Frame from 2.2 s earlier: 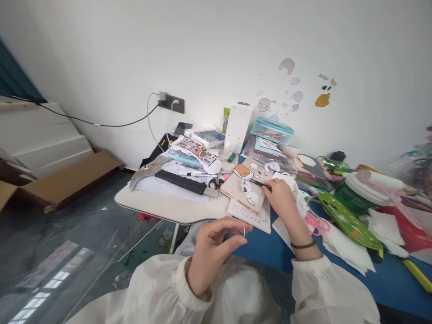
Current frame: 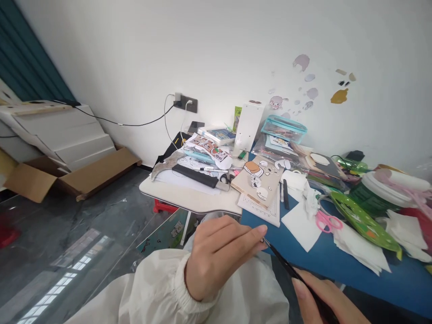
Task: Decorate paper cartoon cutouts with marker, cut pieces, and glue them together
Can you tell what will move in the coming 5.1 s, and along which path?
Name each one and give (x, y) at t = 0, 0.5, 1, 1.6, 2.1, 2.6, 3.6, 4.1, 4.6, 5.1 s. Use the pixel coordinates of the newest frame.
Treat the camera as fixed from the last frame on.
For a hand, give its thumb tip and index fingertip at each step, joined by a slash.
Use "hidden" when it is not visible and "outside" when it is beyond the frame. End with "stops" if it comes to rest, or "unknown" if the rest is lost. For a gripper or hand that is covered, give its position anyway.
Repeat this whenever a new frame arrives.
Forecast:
black tweezers: hidden (316, 243) (314, 242) (295, 229) (255, 208) (253, 212) (255, 213) stops
round white cartoon face cutout: (263, 193) (263, 193) (265, 193) (283, 214) (261, 207) (261, 209) (261, 210) stops
tiny black-outlined paper piece: (263, 240) (297, 218) (295, 221) (282, 212) (264, 212) (261, 219) (261, 223) stops
left hand: (262, 242)/(270, 229) (263, 200)/(257, 194) (265, 196)/(264, 190) (291, 220)/(286, 205) (254, 206)/(263, 197) (254, 205)/(263, 200) (255, 207)/(264, 201) (256, 209)/(265, 203) stops

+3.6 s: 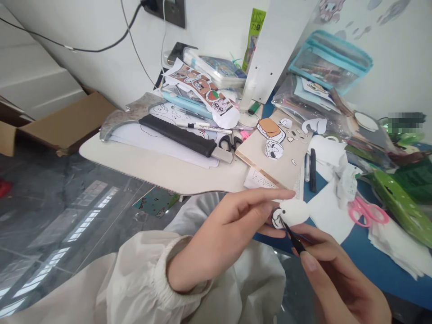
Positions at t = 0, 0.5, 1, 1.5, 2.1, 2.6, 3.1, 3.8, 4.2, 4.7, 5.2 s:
black tweezers: (297, 244) (298, 245) (299, 245) (301, 244) (301, 244) (301, 245) (301, 245) (301, 245) (351, 234) (375, 238) (377, 244)
round white cartoon face cutout: (291, 213) (293, 216) (294, 217) (296, 217) (296, 217) (296, 217) (297, 218) (297, 219) (299, 220) (334, 246) (335, 253)
left hand: (279, 205)/(301, 196) (281, 208)/(300, 199) (279, 209)/(304, 203) (282, 209)/(306, 203) (283, 210)/(307, 205) (288, 211)/(306, 206) (290, 211)/(307, 206) (287, 210)/(303, 204) (292, 208)/(302, 198) (315, 234)/(319, 240) (321, 241)/(319, 255)
right hand: (302, 253)/(299, 266) (304, 256)/(303, 268) (305, 257)/(303, 270) (308, 254)/(305, 267) (308, 257)/(307, 271) (307, 253)/(307, 268) (307, 255)/(307, 267) (308, 257)/(307, 267) (328, 238)/(322, 234) (330, 235)/(326, 245) (328, 240)/(331, 252)

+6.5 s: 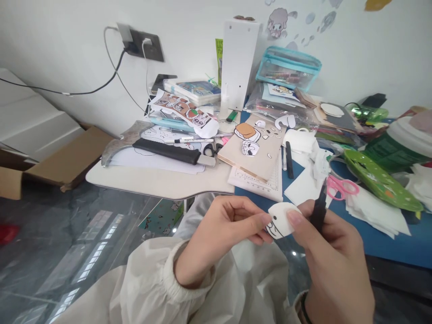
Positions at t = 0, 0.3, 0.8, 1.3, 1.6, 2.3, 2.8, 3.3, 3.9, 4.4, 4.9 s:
black tweezers: (319, 213) (320, 214) (322, 213) (329, 211) (331, 212) (332, 213) (332, 215) (328, 211) (326, 216) (327, 215) (322, 217)
left hand: (276, 219)/(272, 227) (278, 221)/(272, 229) (278, 217)/(273, 230) (279, 219)/(281, 229) (279, 220)/(281, 229) (282, 220)/(279, 230) (280, 219)/(278, 231) (269, 210)/(281, 231) (276, 220)/(278, 235) (277, 219)/(278, 234) (280, 220)/(273, 233)

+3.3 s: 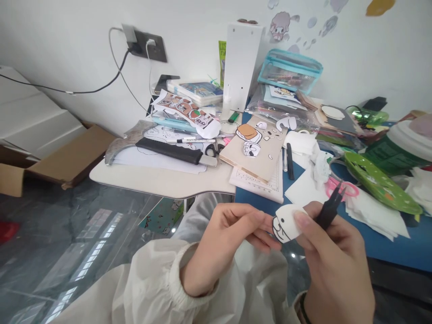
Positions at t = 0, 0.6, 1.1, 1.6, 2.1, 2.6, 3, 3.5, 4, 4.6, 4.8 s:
black tweezers: (328, 212) (326, 217) (327, 215) (322, 217) (314, 217) (321, 223) (325, 231) (307, 207) (285, 189) stops
round white cartoon face cutout: (288, 222) (286, 224) (287, 224) (284, 224) (282, 222) (284, 226) (285, 230) (276, 210) (263, 198) (259, 197) (259, 196)
left hand: (270, 210)/(282, 231) (278, 219)/(279, 234) (278, 218)/(279, 233) (281, 220)/(274, 232) (285, 223)/(272, 230) (276, 228)/(274, 237) (277, 233)/(273, 240) (266, 207)/(267, 212) (264, 202)/(257, 211) (258, 197)/(256, 206) (258, 197)/(257, 205)
right hand: (294, 217)/(303, 228) (294, 221)/(299, 228) (293, 219)/(299, 228) (291, 220)/(298, 234) (288, 216)/(296, 234) (292, 219)/(295, 235) (294, 224)/(301, 243) (283, 204)/(288, 217) (269, 191)/(271, 201) (270, 190)/(268, 198) (269, 190)/(267, 197)

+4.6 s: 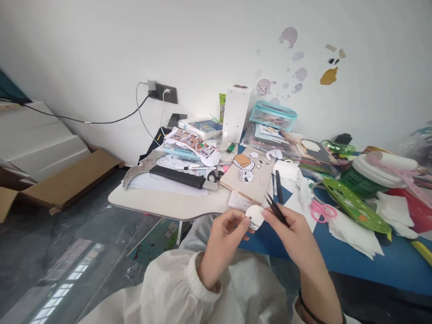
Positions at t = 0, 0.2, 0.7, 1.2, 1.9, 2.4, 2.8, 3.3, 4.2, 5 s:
black tweezers: (277, 211) (276, 212) (275, 210) (278, 212) (302, 229) (307, 233) (312, 233) (312, 234) (312, 237) (308, 232)
round white cartoon face cutout: (254, 217) (254, 217) (252, 217) (253, 219) (263, 233) (265, 234) (268, 231) stops
left hand: (253, 217)/(252, 225) (253, 216)/(253, 224) (245, 212)/(250, 221) (248, 218)/(250, 225) (251, 233)/(255, 236) (253, 232)/(259, 235) (256, 234)/(262, 234) (258, 231)/(260, 230) (258, 228)/(260, 235) (261, 229)/(262, 239)
right hand: (263, 211)/(262, 218) (262, 211)/(261, 218) (261, 210)/(258, 215) (261, 213)/(260, 218) (275, 228)/(276, 238) (278, 227)/(278, 240) (283, 225)/(280, 237) (283, 224)/(282, 232) (284, 228)/(282, 239) (281, 222)/(280, 233)

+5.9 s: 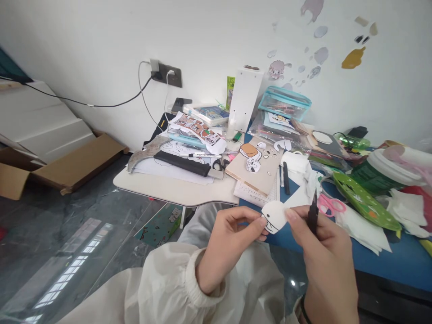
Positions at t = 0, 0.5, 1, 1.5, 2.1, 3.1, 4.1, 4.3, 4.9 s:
black tweezers: (313, 217) (311, 215) (293, 216) (278, 220) (274, 219) (298, 172) (278, 168) stops
round white cartoon face cutout: (273, 217) (273, 217) (265, 214) (265, 213) (262, 210) (289, 168) (270, 165) stops
left hand: (273, 218)/(271, 229) (262, 212)/(269, 231) (264, 212)/(259, 224) (263, 213)/(258, 224) (263, 210)/(258, 221) (248, 174)/(244, 165) (241, 148)/(244, 144) (240, 149)/(243, 144) (240, 150)/(247, 144)
right hand: (286, 214)/(288, 224) (285, 214)/(285, 221) (273, 212)/(272, 209) (260, 223)/(264, 198) (259, 220)/(264, 199) (287, 173)/(289, 164) (270, 166)/(269, 161) (270, 168)/(270, 162) (270, 168)/(270, 165)

